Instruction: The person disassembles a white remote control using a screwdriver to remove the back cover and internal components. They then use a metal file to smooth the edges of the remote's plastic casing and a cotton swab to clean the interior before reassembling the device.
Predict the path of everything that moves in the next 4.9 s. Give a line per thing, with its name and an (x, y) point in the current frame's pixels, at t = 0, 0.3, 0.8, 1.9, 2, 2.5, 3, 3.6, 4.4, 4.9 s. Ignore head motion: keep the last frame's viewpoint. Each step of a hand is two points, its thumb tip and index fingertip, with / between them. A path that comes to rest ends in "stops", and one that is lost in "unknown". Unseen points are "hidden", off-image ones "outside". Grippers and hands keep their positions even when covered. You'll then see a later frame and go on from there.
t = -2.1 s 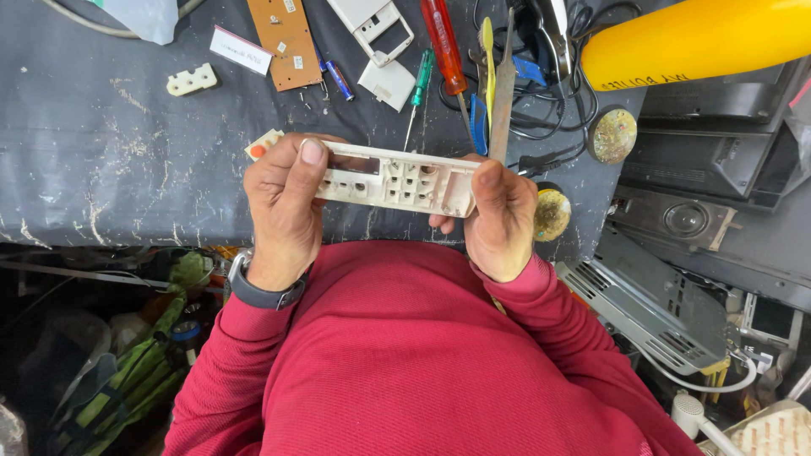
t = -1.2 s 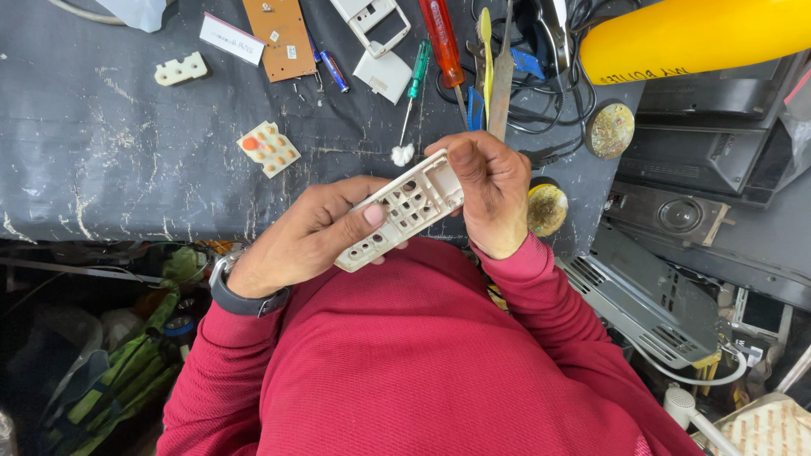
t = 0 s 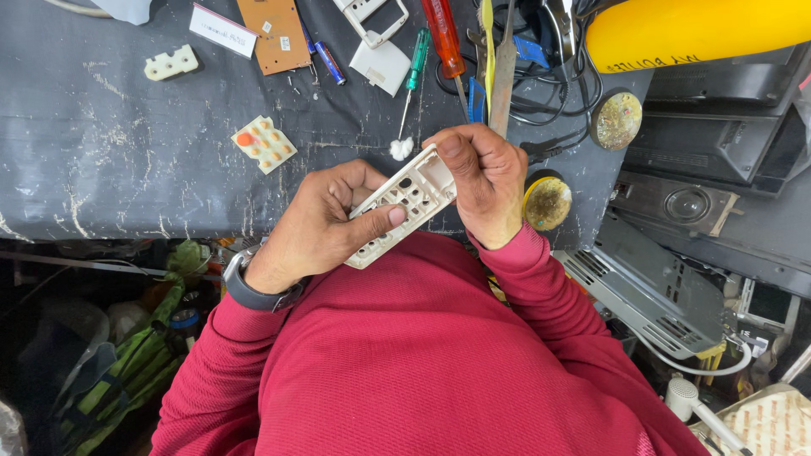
white remote front casing: (398, 208) (399, 206) (399, 207) (398, 202) (399, 205) (395, 208) (370, 179) (352, 141) (367, 140) (368, 149)
flat metal file: (502, 96) (502, 96) (502, 96) (502, 96) (502, 96) (502, 96) (495, 124) (588, 113) (478, 238) (457, 229)
left hand: (402, 215)/(397, 202) (401, 214)/(401, 197) (402, 214)/(406, 186) (401, 205)/(396, 192) (404, 203)/(399, 192) (392, 188)/(382, 209) (370, 191)/(375, 158) (354, 159)/(357, 122) (368, 167)/(370, 140) (368, 169)/(372, 139)
right hand: (446, 138)/(435, 144) (445, 136)/(435, 143) (441, 136)/(431, 143) (437, 136)/(429, 139) (433, 138)/(429, 141) (417, 147)/(414, 145) (478, 156)/(510, 137) (524, 171)/(548, 150) (499, 266)/(471, 205) (473, 246)/(434, 189)

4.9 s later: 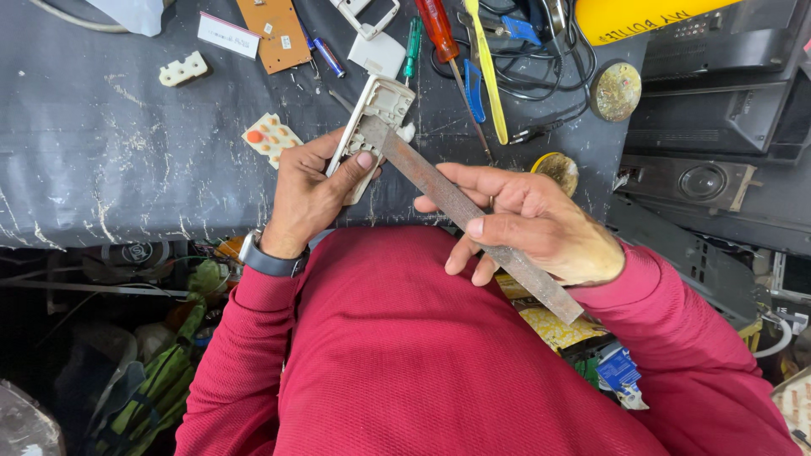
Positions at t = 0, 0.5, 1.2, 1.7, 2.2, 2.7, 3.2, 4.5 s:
white remote front casing: (369, 139) (364, 136) (353, 130) (352, 133) (352, 142) (350, 138) (354, 145) (355, 136)
flat metal file: (456, 205) (455, 199) (484, 230) (550, 119) (531, 29) (515, 15) (512, 29) (512, 29)
left hand: (370, 158)/(372, 130) (369, 155)/(374, 137) (360, 144)/(361, 119) (355, 148)/(347, 113) (356, 153)/(342, 130) (355, 154)/(354, 116) (355, 156)/(360, 134) (312, 129)/(371, 132)
right hand: (474, 221)/(434, 170) (474, 215)/(432, 164) (512, 259)/(477, 197) (537, 192)/(554, 140) (508, 103)/(526, 60) (490, 102)/(501, 78) (400, 154)/(423, 174) (401, 153)/(424, 172)

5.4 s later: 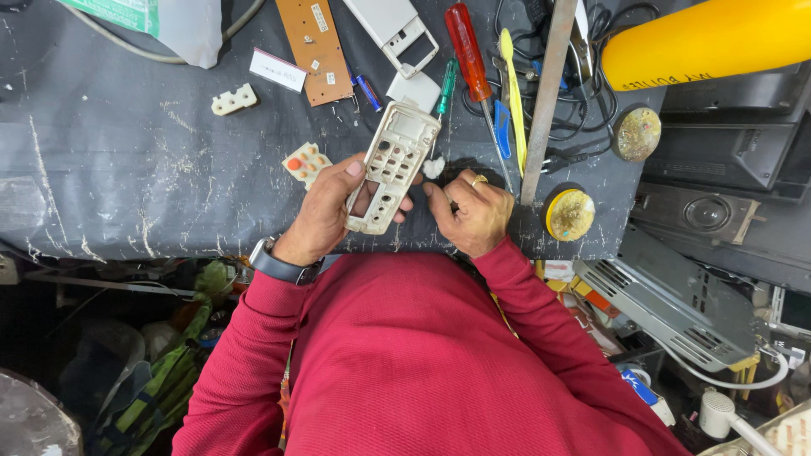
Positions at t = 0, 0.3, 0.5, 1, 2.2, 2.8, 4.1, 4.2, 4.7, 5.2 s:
white remote front casing: (389, 168) (396, 173) (391, 188) (188, 162) (274, 182) (291, 187) (292, 186) (296, 190) (303, 187) (317, 186)
rubber keypad with orange button: (307, 165) (307, 165) (307, 165) (293, 163) (343, 153) (353, 153) stops
left hand: (356, 159)/(401, 159) (359, 161)/(401, 160) (347, 189)/(390, 183) (119, 183)/(184, 156) (295, 186)/(270, 154) (307, 191)/(289, 163) (311, 186)/(296, 155) (314, 188)/(299, 158) (323, 186)/(307, 164) (335, 185)/(319, 162)
right hand: (428, 185)/(448, 201) (427, 187)/(447, 205) (435, 185)/(453, 203) (313, 176)/(307, 142) (345, 166)/(351, 134) (448, 192)/(465, 210) (449, 171)/(460, 184) (454, 166)/(462, 180) (457, 174)/(474, 177) (463, 166)/(477, 157)

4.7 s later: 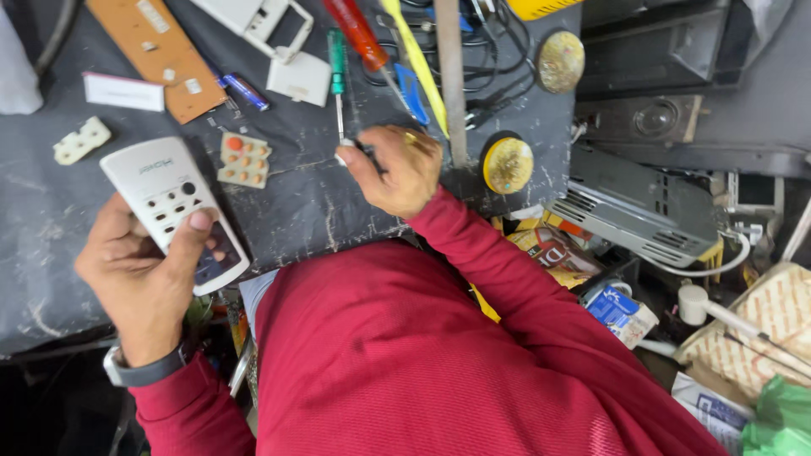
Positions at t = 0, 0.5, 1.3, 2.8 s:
white remote front casing: (176, 217) (192, 210) (149, 229) (181, 218)
left hand: (200, 209)/(173, 188) (213, 204)/(187, 182) (165, 231)/(109, 188) (191, 222)/(132, 188)
right hand: (352, 153)/(372, 152) (357, 142)/(370, 128) (317, 124)/(329, 111) (311, 182)/(319, 156)

